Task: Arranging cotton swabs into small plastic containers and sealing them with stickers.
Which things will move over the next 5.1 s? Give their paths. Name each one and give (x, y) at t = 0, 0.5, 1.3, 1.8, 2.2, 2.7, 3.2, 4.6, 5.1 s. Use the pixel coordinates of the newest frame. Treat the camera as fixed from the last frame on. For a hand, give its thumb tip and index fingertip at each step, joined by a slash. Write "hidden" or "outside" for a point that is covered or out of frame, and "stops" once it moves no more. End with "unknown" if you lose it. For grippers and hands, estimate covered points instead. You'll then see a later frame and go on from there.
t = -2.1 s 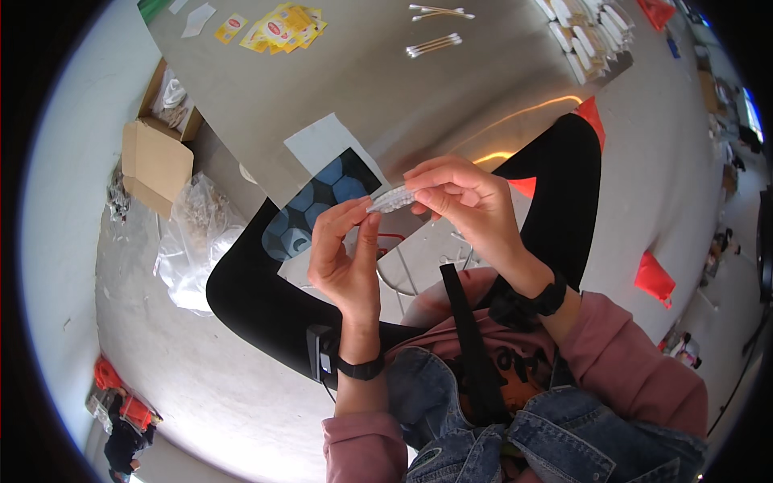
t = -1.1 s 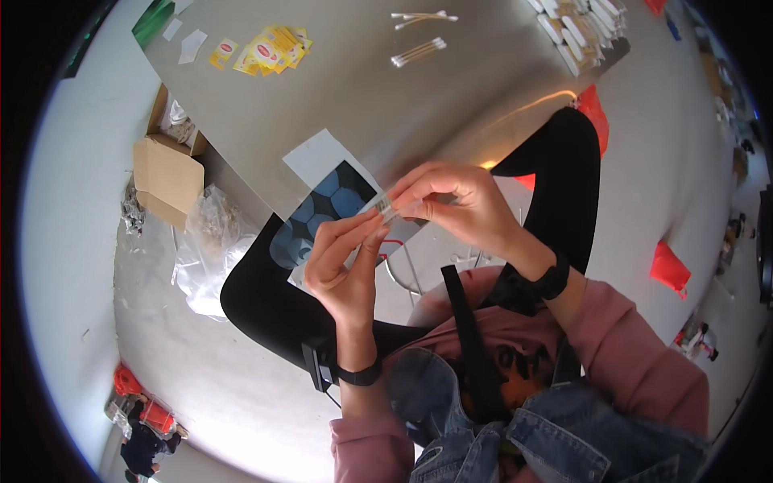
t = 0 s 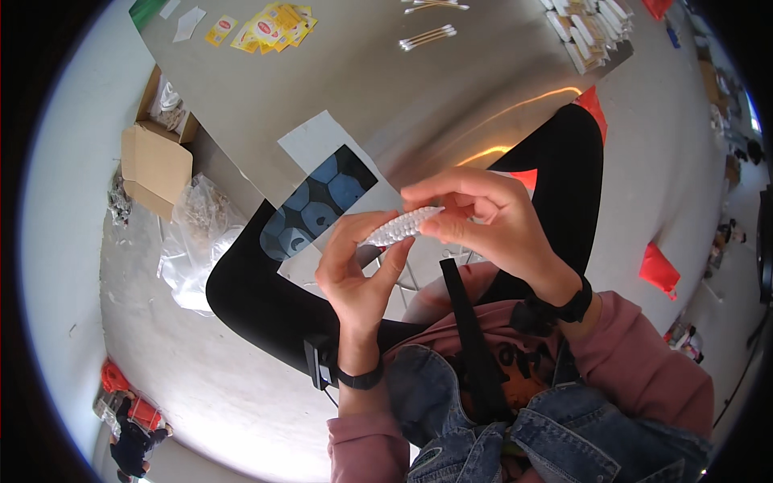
clear zip bag of cotton swabs with yellow label: (401, 226) (427, 246) (396, 216) (396, 215) (393, 214) (399, 217) (393, 214) (398, 219) (398, 198)
left hand: (409, 241)/(389, 215) (431, 261)/(411, 238) (387, 224)/(384, 202) (389, 225)/(383, 201) (398, 225)/(383, 199) (402, 225)/(393, 204) (403, 226)/(389, 204) (401, 226)/(391, 207) (400, 229)/(381, 210)
right hand: (423, 231)/(410, 196) (434, 265)/(430, 236) (402, 214)/(390, 192) (399, 214)/(387, 189) (399, 216)/(387, 192) (409, 217)/(398, 200) (407, 221)/(390, 188) (420, 216)/(404, 199) (412, 202)/(405, 182)

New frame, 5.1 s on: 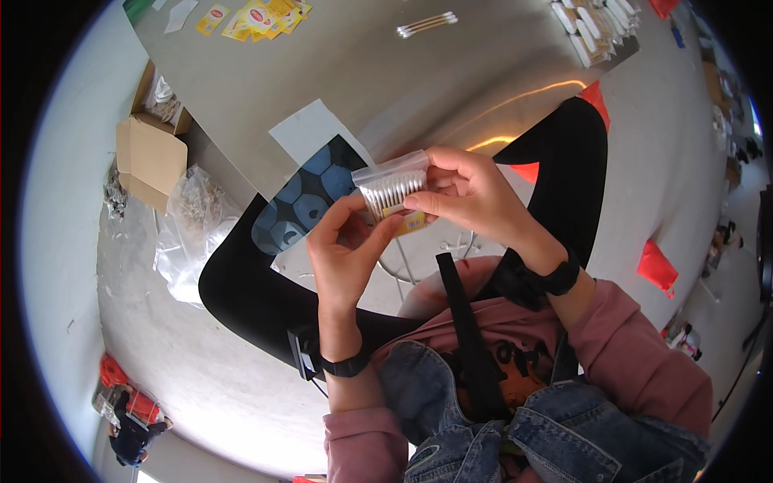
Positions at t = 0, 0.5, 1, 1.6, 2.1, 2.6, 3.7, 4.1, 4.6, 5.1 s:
clear zip bag of cotton swabs with yellow label: (394, 191) (399, 195) (413, 188) (419, 199) (422, 199) (428, 215) (411, 225) (410, 224) (410, 223) (410, 208)
left hand: (395, 223)/(376, 203) (403, 227)/(386, 201) (370, 221)/(381, 210) (399, 241)/(390, 218) (408, 244)/(396, 225) (398, 246)/(379, 236) (378, 256)/(354, 241) (377, 252)/(354, 237) (376, 251)/(354, 237) (371, 230)/(338, 211)
right hand: (408, 196)/(401, 174) (410, 212)/(400, 177) (425, 196)/(406, 152) (423, 222)/(403, 170) (422, 233)/(407, 181) (423, 242)/(421, 204) (425, 240)/(418, 209) (419, 241)/(417, 202) (415, 238)/(418, 202) (413, 226)/(417, 190)

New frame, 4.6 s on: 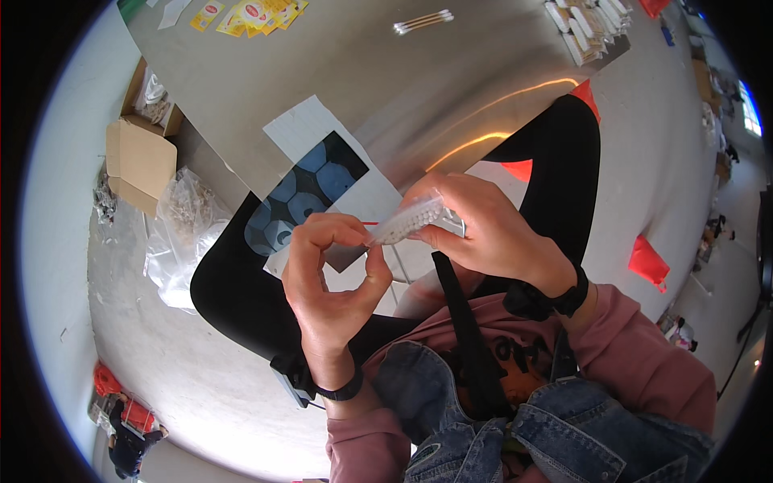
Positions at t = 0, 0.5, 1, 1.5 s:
clear zip bag of cotton swabs with yellow label: (408, 220) (408, 205) (421, 187) (401, 190)
left hand: (373, 249)/(352, 235) (368, 228)/(335, 209) (394, 227)/(383, 204) (372, 208)/(364, 192)
right hand: (412, 235)/(415, 199) (410, 224)/(414, 187) (415, 222)/(410, 174) (405, 199)/(406, 172)

